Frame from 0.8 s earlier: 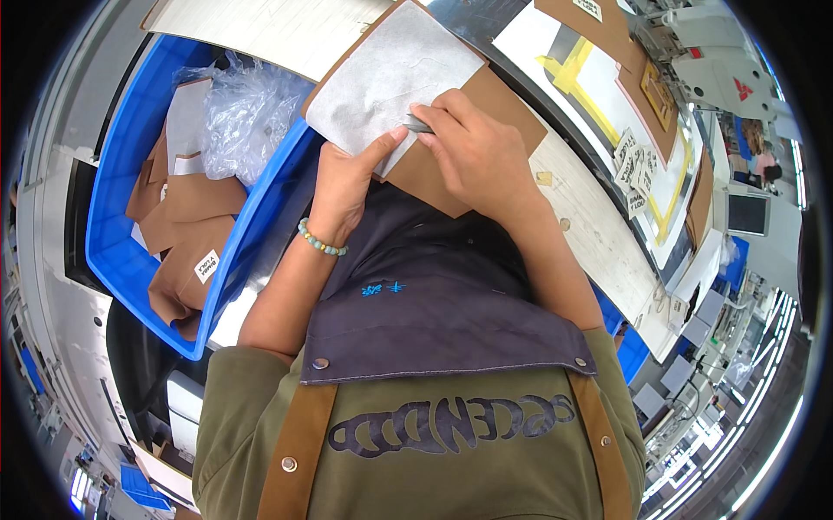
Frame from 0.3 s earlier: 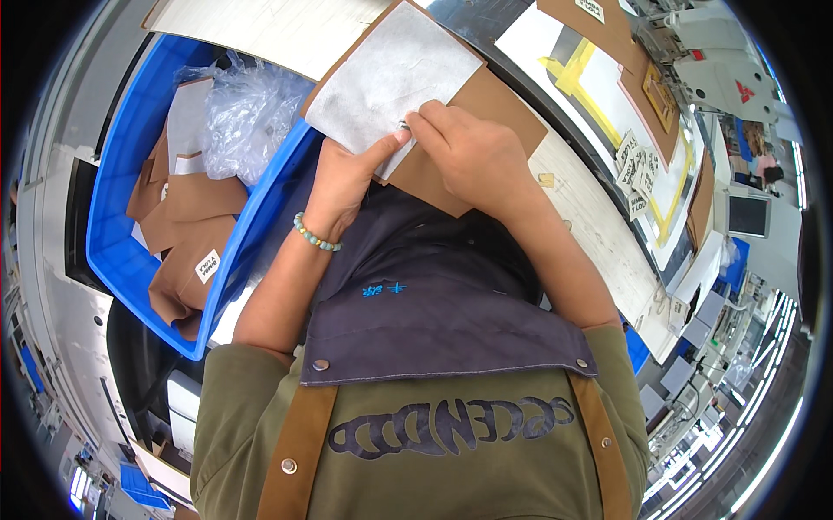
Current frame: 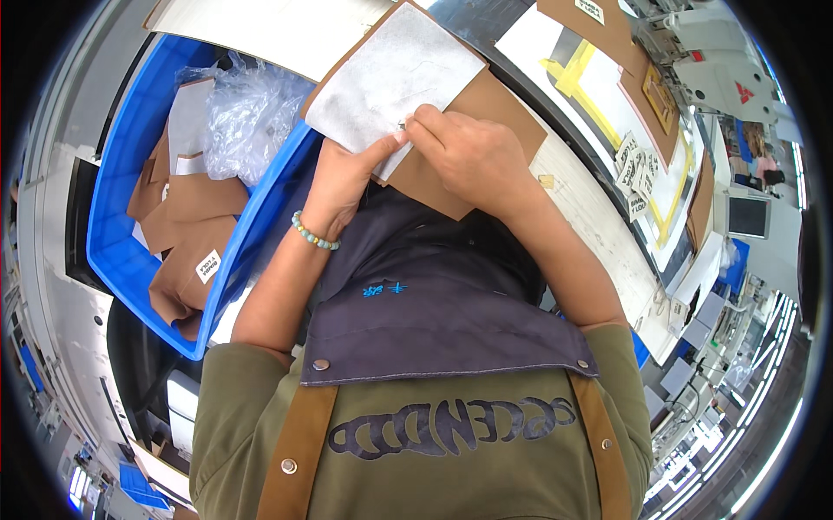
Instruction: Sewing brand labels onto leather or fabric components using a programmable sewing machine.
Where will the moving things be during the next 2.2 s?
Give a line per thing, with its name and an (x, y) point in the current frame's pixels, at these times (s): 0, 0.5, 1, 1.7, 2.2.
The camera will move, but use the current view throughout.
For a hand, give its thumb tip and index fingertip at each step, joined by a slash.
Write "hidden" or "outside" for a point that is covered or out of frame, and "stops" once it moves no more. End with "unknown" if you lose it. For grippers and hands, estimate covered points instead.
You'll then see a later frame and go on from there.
small metal thread snips: (402, 126) (409, 128) (449, 99) (407, 123) (406, 122)
right hand: (422, 143)/(424, 137) (431, 142)/(425, 127) (444, 122)/(442, 104) (410, 136)/(424, 136) (410, 136)/(423, 133)

